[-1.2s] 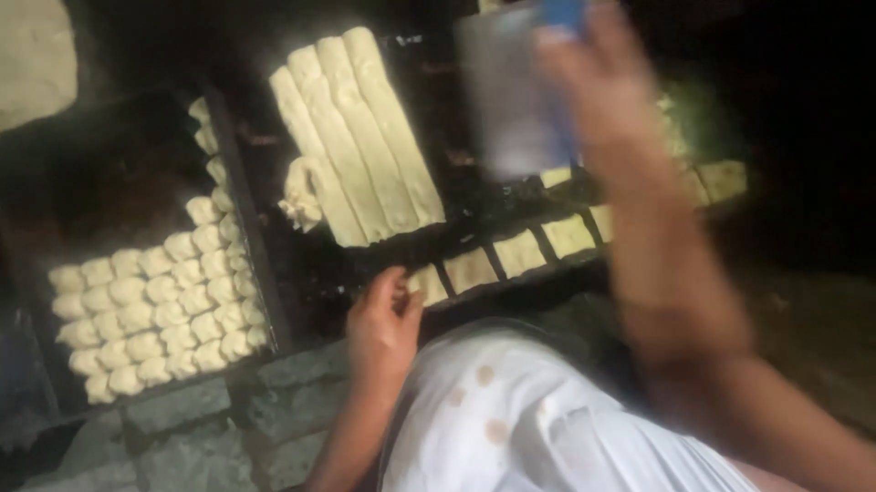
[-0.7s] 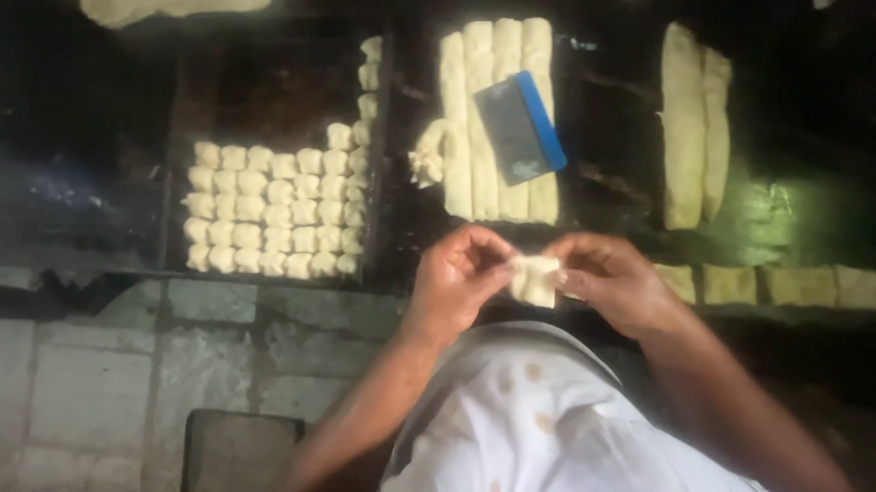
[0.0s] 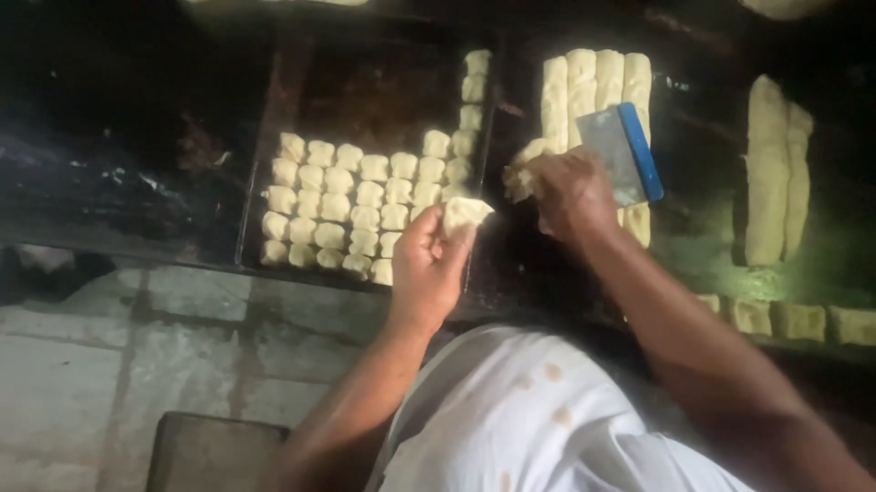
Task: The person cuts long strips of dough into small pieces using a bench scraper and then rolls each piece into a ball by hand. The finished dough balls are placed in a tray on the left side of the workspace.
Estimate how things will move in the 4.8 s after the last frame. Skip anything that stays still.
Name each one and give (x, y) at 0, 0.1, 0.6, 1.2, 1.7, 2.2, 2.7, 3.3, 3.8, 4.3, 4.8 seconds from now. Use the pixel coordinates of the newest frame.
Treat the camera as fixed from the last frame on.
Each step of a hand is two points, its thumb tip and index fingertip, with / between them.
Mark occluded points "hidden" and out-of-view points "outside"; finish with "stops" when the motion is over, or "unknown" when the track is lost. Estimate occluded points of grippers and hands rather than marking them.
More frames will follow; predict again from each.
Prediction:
small dough piece: (465, 213) (469, 213) (540, 209) (595, 261) (644, 282) (668, 301) (611, 286) (482, 218) (385, 168) (462, 118) (456, 119)
ragged dough scrap strip: (527, 167) (528, 166) (540, 222) stops
left hand: (465, 226)/(467, 219) (472, 226)/(475, 212) (544, 214)/(538, 212) (579, 268)/(586, 253) (634, 288)/(647, 274) (657, 312)/(644, 305) (607, 301)/(616, 276) (468, 252)/(451, 197) (396, 166)/(394, 143) (464, 116)/(466, 108) (455, 108)/(459, 103)
right hand: (539, 192)/(529, 174) (545, 186)/(540, 173) (547, 267)/(541, 249) (608, 270)/(604, 265) (642, 303)/(658, 284) (659, 283)/(654, 267) (616, 320)/(633, 300) (503, 255)/(484, 235) (480, 97)/(473, 104) (627, 218)/(621, 207) (726, 278)/(723, 269)

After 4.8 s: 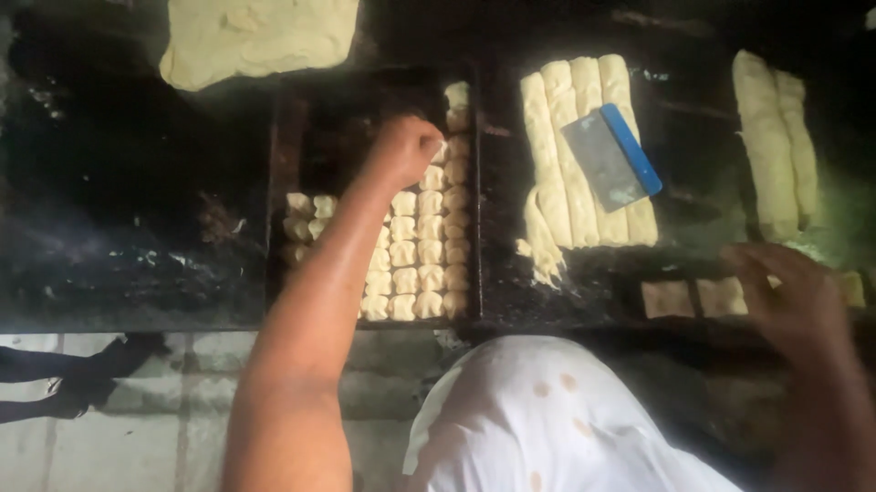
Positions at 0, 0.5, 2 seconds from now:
small dough piece: (667, 298) (667, 298) (635, 293)
left hand: (437, 140)/(440, 135) (414, 148)/(403, 116) (563, 278)/(561, 246)
right hand: (738, 261)/(734, 252) (723, 257)/(721, 242) (654, 311)/(662, 290)

